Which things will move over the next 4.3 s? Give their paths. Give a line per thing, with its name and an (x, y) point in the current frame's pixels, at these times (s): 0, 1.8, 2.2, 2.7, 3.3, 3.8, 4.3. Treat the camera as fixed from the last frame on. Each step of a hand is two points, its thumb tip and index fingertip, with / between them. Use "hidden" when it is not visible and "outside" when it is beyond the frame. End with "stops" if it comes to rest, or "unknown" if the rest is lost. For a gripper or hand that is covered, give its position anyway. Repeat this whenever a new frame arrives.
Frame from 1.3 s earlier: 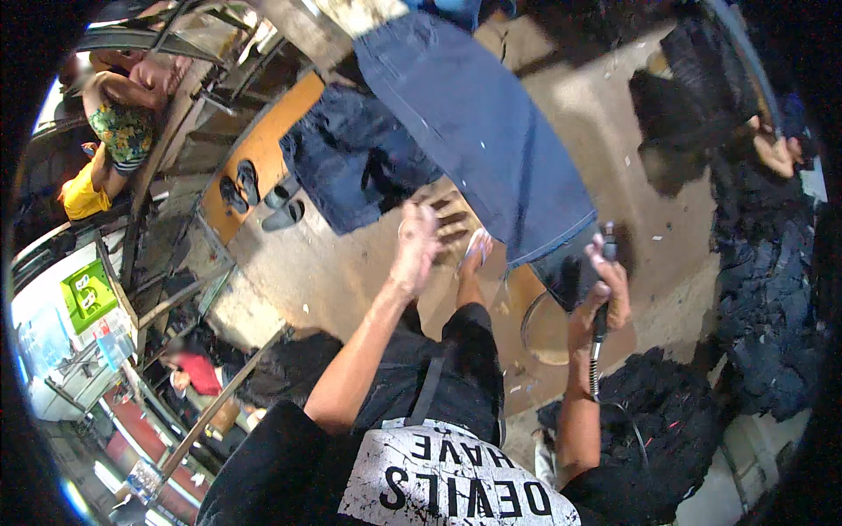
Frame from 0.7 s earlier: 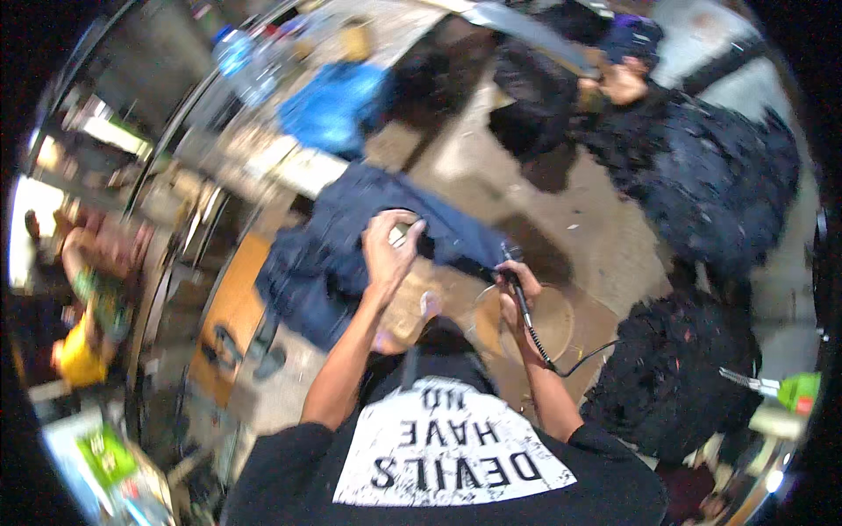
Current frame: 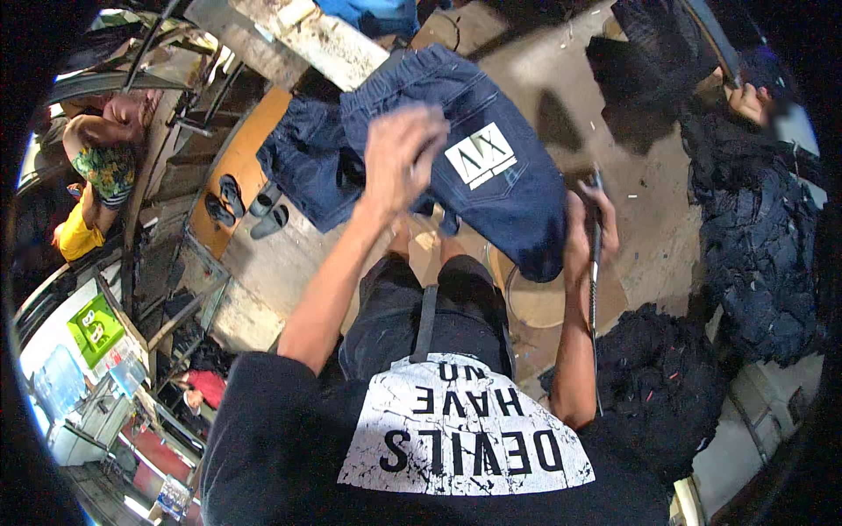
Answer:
dark blue denim shorts with white logo: (467, 164) (467, 155) (469, 152) (464, 147) (466, 150) (464, 152) (447, 161)
black rotary grinder handpiece with flexible shaft: (596, 230) (473, 176) (482, 162) (486, 161) (489, 155) (482, 158) (459, 170)
left hand: (439, 147)/(442, 131) (422, 159)/(460, 100) (427, 154)/(459, 94) (434, 151)/(471, 97) (440, 162)/(463, 98) (431, 154)/(465, 98) (422, 139)/(462, 103)
right hand: (572, 199)/(583, 192) (462, 165)/(460, 145) (474, 147)/(473, 129) (478, 147)/(474, 130) (479, 140)/(480, 122) (473, 143)/(476, 124) (452, 160)/(448, 142)

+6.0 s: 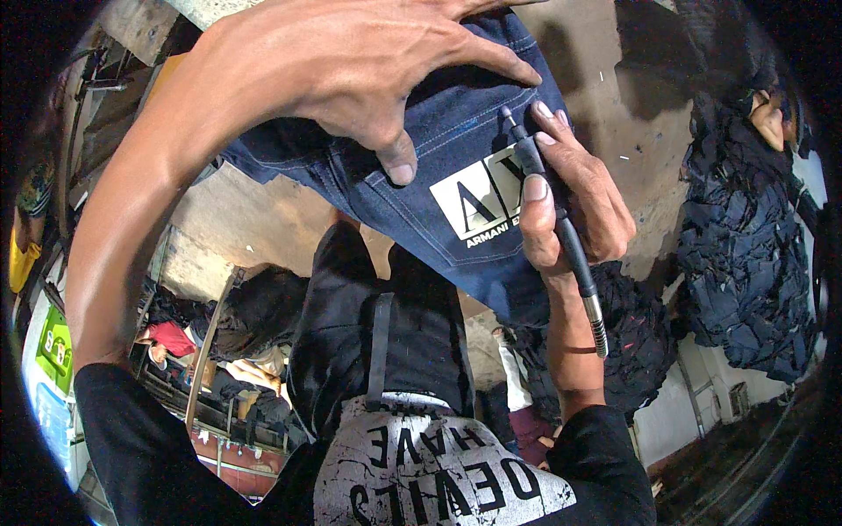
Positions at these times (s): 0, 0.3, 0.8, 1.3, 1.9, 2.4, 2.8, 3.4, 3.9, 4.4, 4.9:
dark blue denim shorts with white logo: (447, 164) (447, 163) (444, 166) (436, 174) (433, 180) (441, 185) (433, 173) (567, 255) (457, 205) (440, 185) (438, 181)
black rotary grinder handpiece with flexible shaft: (554, 210) (559, 207) (554, 207) (530, 215) (515, 224) (638, 239) (595, 295) (678, 290) (523, 301) (499, 259) (484, 263)
left hand: (405, 158)/(546, 71) (421, 152)/(551, 68) (421, 150)/(545, 63) (406, 136)/(529, 59) (403, 149)/(532, 63) (407, 108)/outside (263, 74)/(250, 44) (510, 194)/(498, 178) (437, 191)/(474, 78) (393, 195)/(482, 82) (388, 181)/(472, 76)
right hand: (540, 172)/(543, 129) (546, 168)/(552, 127) (541, 172)/(549, 129) (516, 187)/(519, 142) (503, 199)/(498, 151) (655, 236)/(654, 180) (572, 264)/(600, 258) (690, 262)/(697, 264) (496, 264)/(513, 238) (466, 217)/(463, 190) (457, 225)/(451, 194)

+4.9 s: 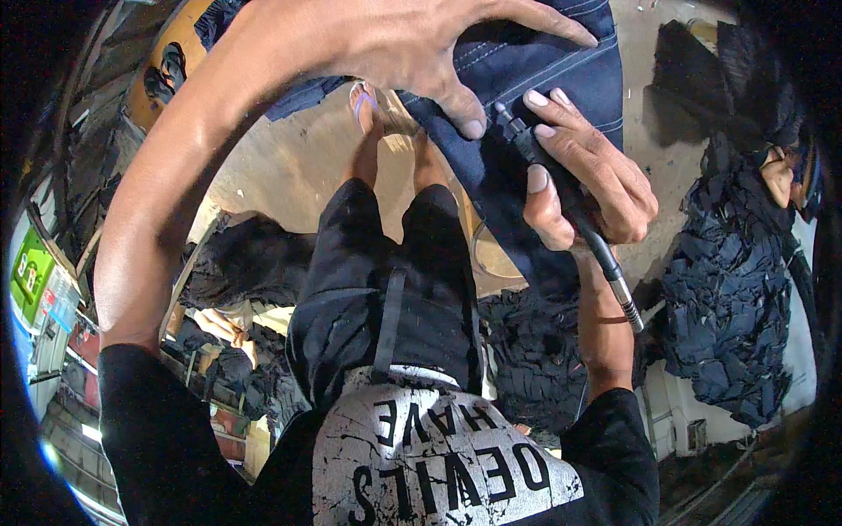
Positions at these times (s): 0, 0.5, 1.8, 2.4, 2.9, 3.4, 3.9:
dark blue denim shorts with white logo: (526, 112) hidden (510, 126) (482, 112) hidden hidden hidden
black rotary grinder handpiece with flexible shaft: (566, 200) (571, 194) (569, 196) (552, 152) (550, 145) (556, 143) (611, 125)
right hand: (545, 155)/(547, 123) (552, 151)/(556, 117) (546, 145)/(555, 115) (521, 110)/(528, 74) (522, 110)/(525, 74) (530, 104)/(538, 68) (594, 84)/(597, 55)

